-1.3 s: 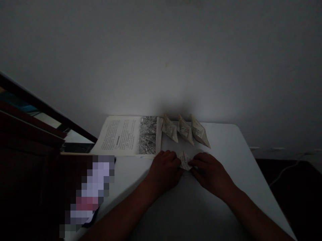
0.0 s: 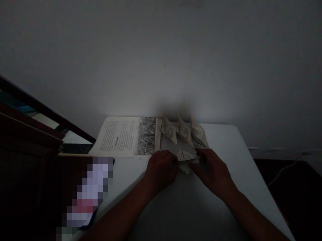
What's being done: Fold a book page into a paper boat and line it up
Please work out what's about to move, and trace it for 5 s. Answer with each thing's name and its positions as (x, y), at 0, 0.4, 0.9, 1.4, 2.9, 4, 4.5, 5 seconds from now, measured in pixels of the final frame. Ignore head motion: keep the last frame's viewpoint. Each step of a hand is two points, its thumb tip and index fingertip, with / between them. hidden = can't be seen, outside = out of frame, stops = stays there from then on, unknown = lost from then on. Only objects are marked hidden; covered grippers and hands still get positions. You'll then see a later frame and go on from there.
paper boat folded from a book page: (186, 160) (191, 158) (186, 165) (185, 164) (184, 166) (185, 171) (186, 173) (188, 171)
left hand: (175, 164)/(176, 163) (180, 168)/(181, 165) (185, 172)/(183, 162) (178, 170)/(178, 169) (175, 165)/(177, 162) (181, 165)/(181, 159) (184, 162)/(184, 165) (180, 158)/(179, 160)
right hand: (193, 165)/(195, 151) (191, 168)/(192, 162) (193, 169)/(189, 165) (193, 171)/(190, 166) (194, 167)/(189, 166) (190, 166)/(189, 161) (191, 164)/(189, 169) (195, 161)/(193, 164)

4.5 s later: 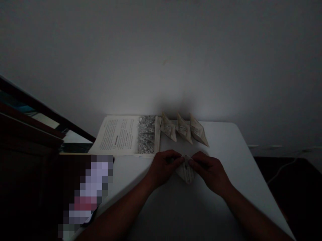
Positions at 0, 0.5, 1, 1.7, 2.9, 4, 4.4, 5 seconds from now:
paper boat folded from a book page: (186, 170) (187, 168) (188, 159) (187, 152) (184, 156) (189, 162) (183, 148) (190, 162)
left hand: (183, 159)/(183, 162) (180, 156)/(179, 158) (171, 150)/(171, 152) (162, 145)/(161, 146) (167, 155)/(170, 153) (180, 165)/(181, 163) (182, 158)/(182, 160) (191, 166)/(191, 164)
right hand: (190, 162)/(189, 166) (195, 158)/(193, 161) (203, 155)/(200, 154) (209, 151)/(209, 160) (200, 158)/(200, 154) (199, 167)/(197, 163) (212, 161)/(210, 159) (193, 165)/(194, 174)

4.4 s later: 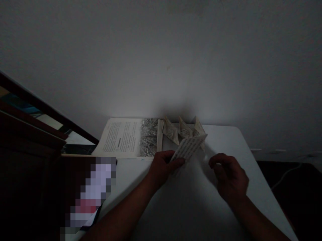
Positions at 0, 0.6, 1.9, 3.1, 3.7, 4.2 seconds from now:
paper boat folded from a book page: (186, 152) (193, 166) (194, 177) (193, 178) (192, 185) (191, 192)
left hand: (185, 162)/(184, 164) (194, 171)/(194, 168) (194, 170)/(190, 182) (188, 164)/(187, 172) (186, 162)/(186, 168) (185, 160)/(185, 166)
right hand: (215, 165)/(213, 163) (196, 169)/(196, 178) (198, 175)/(200, 183) (196, 178)/(203, 186) (195, 184)/(206, 191) (194, 194)/(210, 193)

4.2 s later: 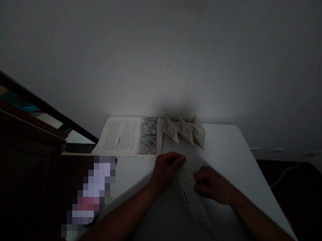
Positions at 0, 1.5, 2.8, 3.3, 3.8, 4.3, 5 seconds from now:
paper boat folded from a book page: (190, 189) (200, 172) (200, 167) (202, 164) (205, 159) (200, 158) (193, 162)
left hand: (185, 158)/(184, 164) (196, 173)/(191, 183) (202, 186)/(202, 190) (202, 186)/(203, 180) (204, 190)/(200, 170) (199, 179)/(192, 153) (195, 173)/(195, 154)
right hand: (194, 191)/(209, 191) (203, 168)/(204, 177) (204, 166)/(201, 174) (206, 161)/(204, 167) (209, 158)/(209, 163) (204, 160)/(203, 169) (196, 168)/(200, 177)

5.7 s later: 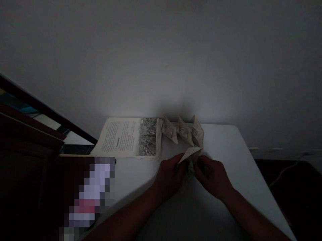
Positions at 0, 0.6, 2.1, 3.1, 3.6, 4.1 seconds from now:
left hand: (187, 164)/(193, 154) (185, 165)/(192, 157) (181, 158)/(183, 146) (187, 166)/(188, 152) (193, 174)/(186, 149) (186, 168)/(187, 149)
right hand: (194, 168)/(194, 168) (193, 166)/(194, 169) (197, 167)/(198, 158) (195, 167)/(192, 165) (195, 168)/(191, 166) (190, 170)/(187, 167)

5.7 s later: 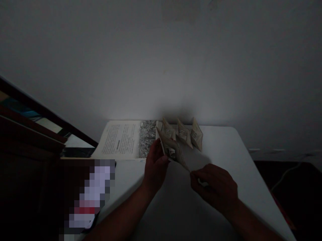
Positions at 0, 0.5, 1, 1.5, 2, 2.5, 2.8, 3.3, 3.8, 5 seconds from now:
paper boat folded from a book page: (172, 150) (206, 133) (211, 136) stops
loose book page with a picture: (130, 139) (130, 139) (130, 139) (130, 139) (130, 139) (130, 139) (127, 139) (127, 141) (126, 142) (180, 213)
left hand: (169, 156)/(163, 139) (169, 155)/(162, 140) (189, 173)/(187, 175) (190, 178)/(187, 180) (184, 170)/(181, 173) (152, 148)/(153, 146) (149, 155)/(150, 147) (150, 159)/(151, 150) (150, 157)/(151, 157) outside
right hand: (194, 175)/(193, 178) (220, 155)/(219, 159) (218, 152)/(220, 154) (218, 150)/(220, 151) (201, 164)/(201, 165) (190, 169)/(189, 171) (189, 169)/(188, 171) (189, 169)/(188, 171) (189, 169)/(188, 170) (215, 184)/(180, 197)

